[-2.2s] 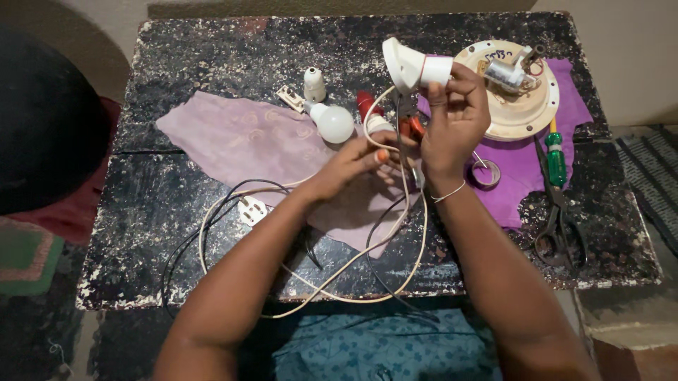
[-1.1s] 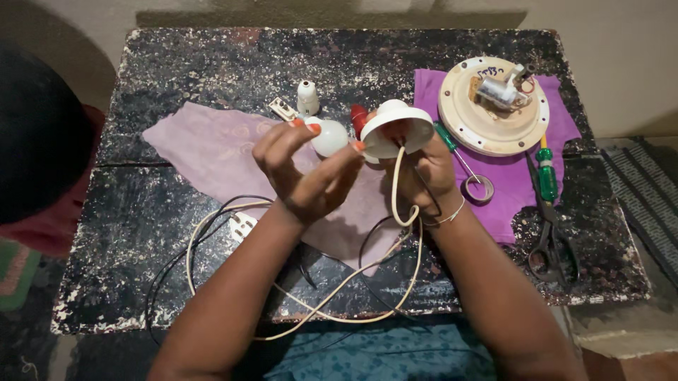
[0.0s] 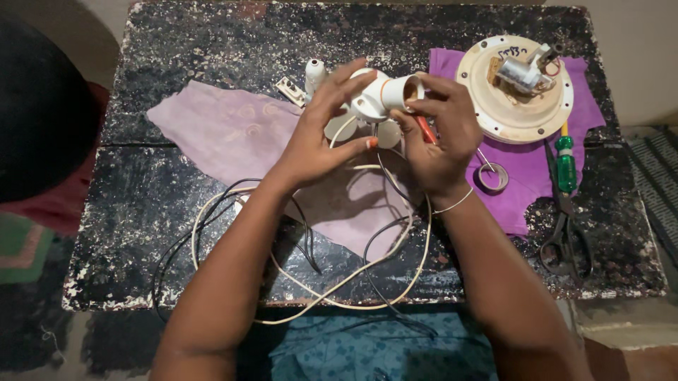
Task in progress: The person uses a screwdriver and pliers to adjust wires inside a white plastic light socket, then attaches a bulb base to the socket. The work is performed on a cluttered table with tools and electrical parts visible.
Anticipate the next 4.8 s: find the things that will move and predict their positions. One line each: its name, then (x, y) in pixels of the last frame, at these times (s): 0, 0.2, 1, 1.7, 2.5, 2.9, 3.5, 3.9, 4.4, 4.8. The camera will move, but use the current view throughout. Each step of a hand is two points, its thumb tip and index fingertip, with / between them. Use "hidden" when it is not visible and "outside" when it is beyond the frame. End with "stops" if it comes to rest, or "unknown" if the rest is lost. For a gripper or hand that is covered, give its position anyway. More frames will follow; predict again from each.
white plastic light socket: (383, 94) (367, 107) (327, 105) (318, 98) (317, 99) (314, 99) (309, 96) (318, 102) (322, 108) (325, 111)
white LED bulb: (340, 122) (340, 122) (340, 122) (340, 122) (340, 122) (350, 124) (373, 102) (366, 107) stops
red bulb with white base: (387, 132) (387, 132) (387, 132) (394, 102) (364, 94) stops
left hand: (374, 141)/(368, 74) (369, 138)/(366, 86) (338, 121)/(334, 87) (334, 109)/(321, 87) (326, 117)/(323, 96) (324, 118)/(318, 88) (315, 109)/(314, 79) (321, 111)/(321, 88) (324, 114)/(328, 92) (326, 120)/(332, 95)
right hand: (393, 112)/(412, 103) (381, 123)/(395, 111) (371, 145)/(385, 116) (427, 90)/(425, 83) (348, 147)/(356, 109) (345, 149)/(354, 112) (385, 135)/(388, 106) (383, 137)/(383, 109) (378, 138)/(378, 111) (377, 140)/(371, 112)

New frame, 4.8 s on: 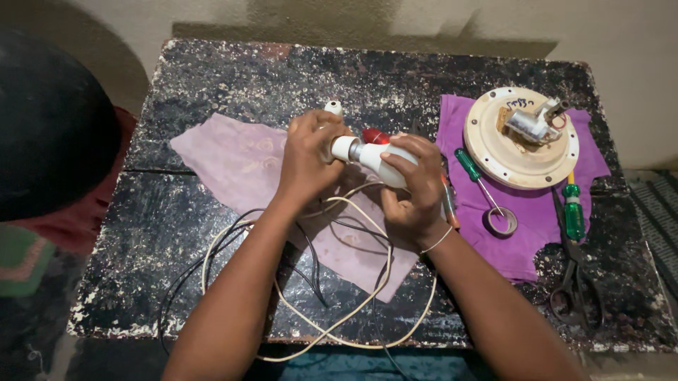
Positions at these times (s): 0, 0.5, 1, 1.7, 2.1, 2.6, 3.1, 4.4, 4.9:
white plastic light socket: (339, 148) (339, 152) (342, 154) (341, 150) (341, 151) (342, 142) (337, 143) (391, 110) (388, 111)
white LED bulb: (386, 162) (382, 162) (386, 163) (389, 166) (388, 166) (393, 164) (391, 166) (435, 160) (435, 159)
white three-pin plug with cord: hidden hidden (254, 230) (254, 230) (254, 230) hidden hidden (254, 245) (249, 242)
left hand: (339, 156)/(347, 134) (336, 161)/(343, 138) (340, 161)/(345, 140) (343, 153)/(347, 136) (358, 173)/(350, 137) (341, 157)/(345, 99) (337, 154)/(334, 118) (266, 255)/(235, 248) (267, 252)/(238, 237)
right hand: (388, 179)/(385, 155) (382, 184)/(380, 151) (375, 180)/(380, 152) (372, 177)/(388, 154) (369, 177)/(389, 151) (373, 174)/(394, 148) (373, 172)/(395, 150) (416, 150)/(443, 139) (413, 150)/(439, 138)

